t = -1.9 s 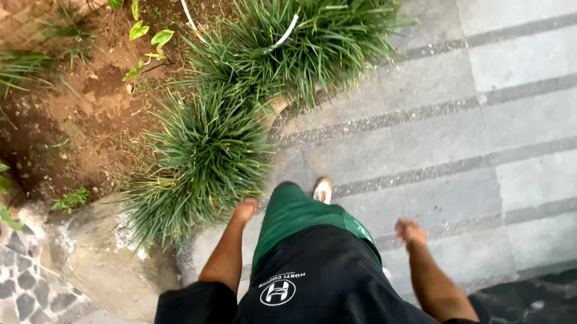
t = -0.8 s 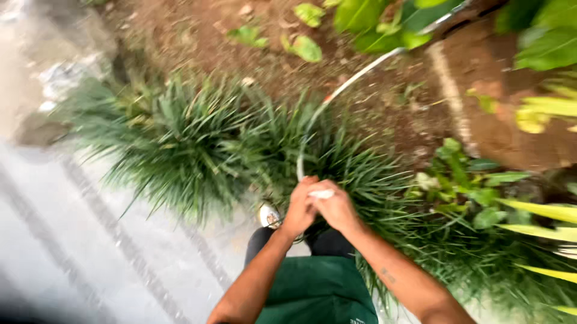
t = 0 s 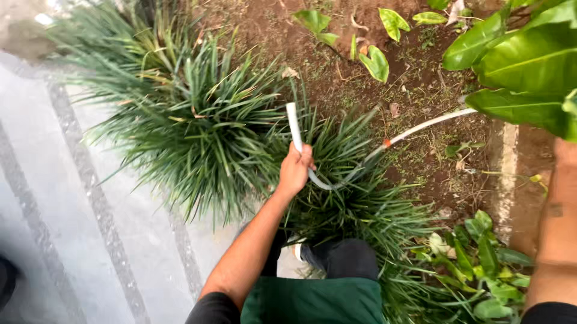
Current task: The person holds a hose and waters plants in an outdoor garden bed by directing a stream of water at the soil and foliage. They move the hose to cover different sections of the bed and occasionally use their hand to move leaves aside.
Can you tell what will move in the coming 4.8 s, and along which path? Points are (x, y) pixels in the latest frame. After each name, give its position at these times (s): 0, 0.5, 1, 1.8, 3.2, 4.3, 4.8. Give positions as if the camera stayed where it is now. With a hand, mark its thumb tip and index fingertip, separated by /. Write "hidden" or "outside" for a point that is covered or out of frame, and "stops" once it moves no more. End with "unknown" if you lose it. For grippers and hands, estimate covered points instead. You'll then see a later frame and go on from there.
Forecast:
white garden hose: (347, 180) (352, 215) (356, 233) (360, 177) (365, 115) (359, 124) (358, 126)
left hand: (307, 147)/(307, 152) (309, 213)/(314, 203) (347, 214)/(344, 197) (284, 173)/(284, 172) (320, 122)/(328, 129) (311, 133)/(319, 140) (313, 136)/(321, 145)
right hand: (539, 97)/(549, 87) (292, 175)/(291, 176) (341, 137)/(341, 167) (351, 104)/(346, 125) (323, 86)/(319, 101) (308, 96)/(306, 111) (315, 101)/(311, 115)

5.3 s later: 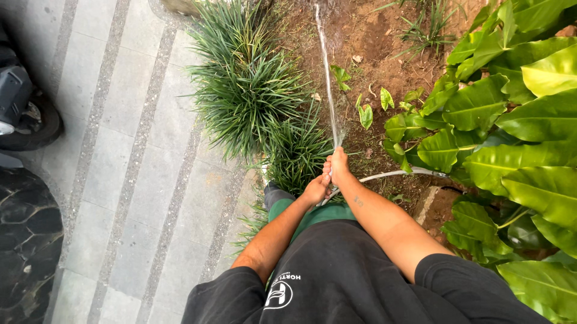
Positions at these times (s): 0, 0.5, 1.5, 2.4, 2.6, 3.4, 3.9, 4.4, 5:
white garden hose: (368, 178) (387, 216) (378, 208) (392, 174) (410, 184) (392, 185) (383, 179) (387, 175) (385, 170)
left hand: (328, 175)/(332, 183) (347, 201)/(347, 211) (340, 200)/(341, 211) (349, 170)/(354, 179) (362, 171)/(368, 183) (352, 175)/(358, 182) (347, 172)/(349, 182) (350, 168)/(353, 179) (347, 164)/(351, 176)
right hand: (338, 149)/(332, 159) (357, 177)/(350, 186) (351, 176)/(346, 186) (355, 144)/(350, 154) (367, 145)/(363, 156) (360, 150)/(354, 161) (358, 146)/(351, 156) (361, 144)/(355, 153) (354, 140)/(349, 149)

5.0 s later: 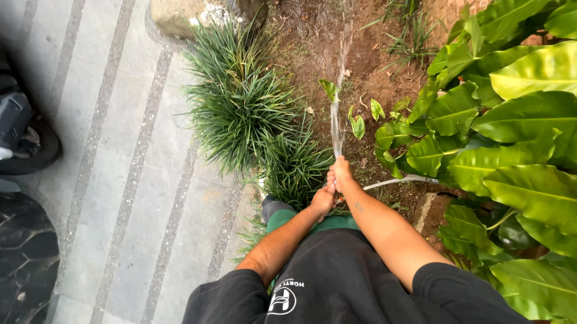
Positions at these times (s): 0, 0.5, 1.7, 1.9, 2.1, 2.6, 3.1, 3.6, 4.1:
white garden hose: (371, 186) (370, 187) (376, 195) (375, 194) (373, 194) (379, 199) (379, 197) (378, 194) (383, 204)
left hand: (334, 182)/(339, 194) (332, 181)/(337, 191) (340, 190)/(343, 201) (340, 189)/(343, 201) (340, 190)/(342, 202) (342, 193)/(345, 204) (346, 194)/(346, 206) (346, 195)/(343, 208) (350, 202)/(348, 216)
right hand: (339, 157)/(335, 167) (339, 154)/(334, 164) (354, 166)/(347, 175) (354, 166)/(347, 174) (356, 167)/(347, 175) (352, 167)/(344, 177) (361, 172)/(353, 180) (363, 173)/(355, 181) (365, 179)/(358, 189)

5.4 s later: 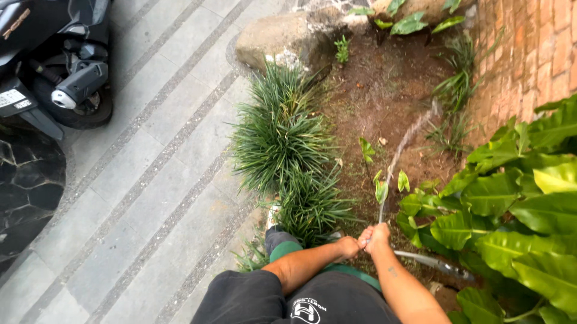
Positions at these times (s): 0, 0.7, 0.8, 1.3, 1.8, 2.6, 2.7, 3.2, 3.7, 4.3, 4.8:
white garden hose: (404, 255) (384, 224) (385, 225) (374, 232) (372, 247) (357, 232) (358, 232) (359, 229) (362, 228) (365, 223) (355, 208)
left hand: (369, 240)/(362, 254) (351, 224)/(347, 237) (350, 225)/(344, 237) (342, 235)/(338, 247) (340, 249)/(336, 261) (324, 227)/(325, 240) (325, 226)/(325, 239) (325, 223)/(328, 235) (330, 220)/(333, 233) (331, 220)/(326, 230) (319, 211)/(312, 223)
right hand: (377, 221)/(373, 229) (366, 204)/(357, 212) (371, 206)/(359, 214) (359, 215)/(349, 224) (359, 231)/(348, 237) (338, 203)/(329, 211) (337, 201)/(329, 210) (334, 198)/(327, 208) (342, 197)/(334, 206) (355, 204)/(343, 210) (340, 198)/(330, 202)

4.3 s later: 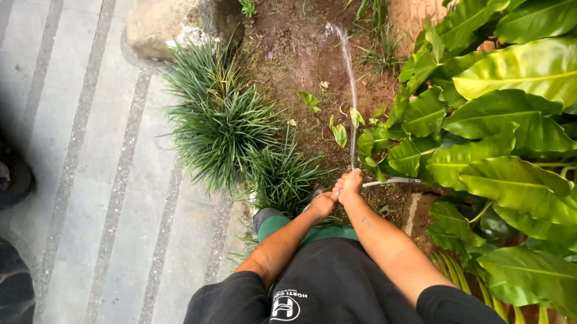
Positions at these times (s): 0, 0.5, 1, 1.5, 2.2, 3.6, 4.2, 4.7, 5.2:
white garden hose: (371, 184) (358, 172) (360, 169) (362, 167) (363, 168) (363, 159) (357, 164) (361, 167) (365, 169)
left hand: (338, 191)/(336, 202) (324, 185)/(321, 199) (331, 188)/(330, 200) (332, 183)/(330, 196) (331, 182)/(329, 194) (336, 186)/(333, 198) (336, 190)/(334, 203) stops
right hand: (357, 168)/(347, 177) (341, 167)/(333, 174) (348, 167)/(337, 176) (345, 161)/(336, 169) (349, 160)/(339, 169) (355, 165)/(344, 174) (351, 167)/(338, 173) (358, 171)/(346, 180) (353, 169)/(342, 176)

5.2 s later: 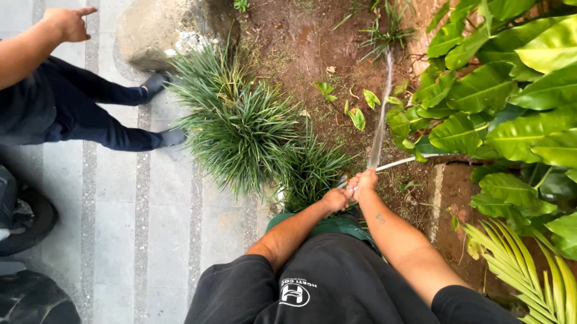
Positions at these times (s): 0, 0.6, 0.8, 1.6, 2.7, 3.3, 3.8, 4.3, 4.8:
white garden hose: (383, 167) (400, 201) (405, 213) (380, 214) (366, 166) (374, 136) (361, 144) (365, 143) (370, 145)
left hand: (353, 194)/(351, 203) (362, 205)/(360, 204) (360, 215)/(359, 212) (337, 222)/(339, 221) (323, 185)/(322, 188) (320, 181)/(322, 192) (321, 179)/(323, 189) (322, 181)/(322, 191) (323, 187)/(323, 196)
right hand: (370, 169)/(361, 177) (380, 178)/(373, 185) (379, 188)/(371, 194) (355, 199)/(350, 204) (342, 158)/(334, 166) (337, 155)/(327, 164) (335, 154)/(327, 162) (337, 156)/(328, 163) (338, 163)/(330, 170)

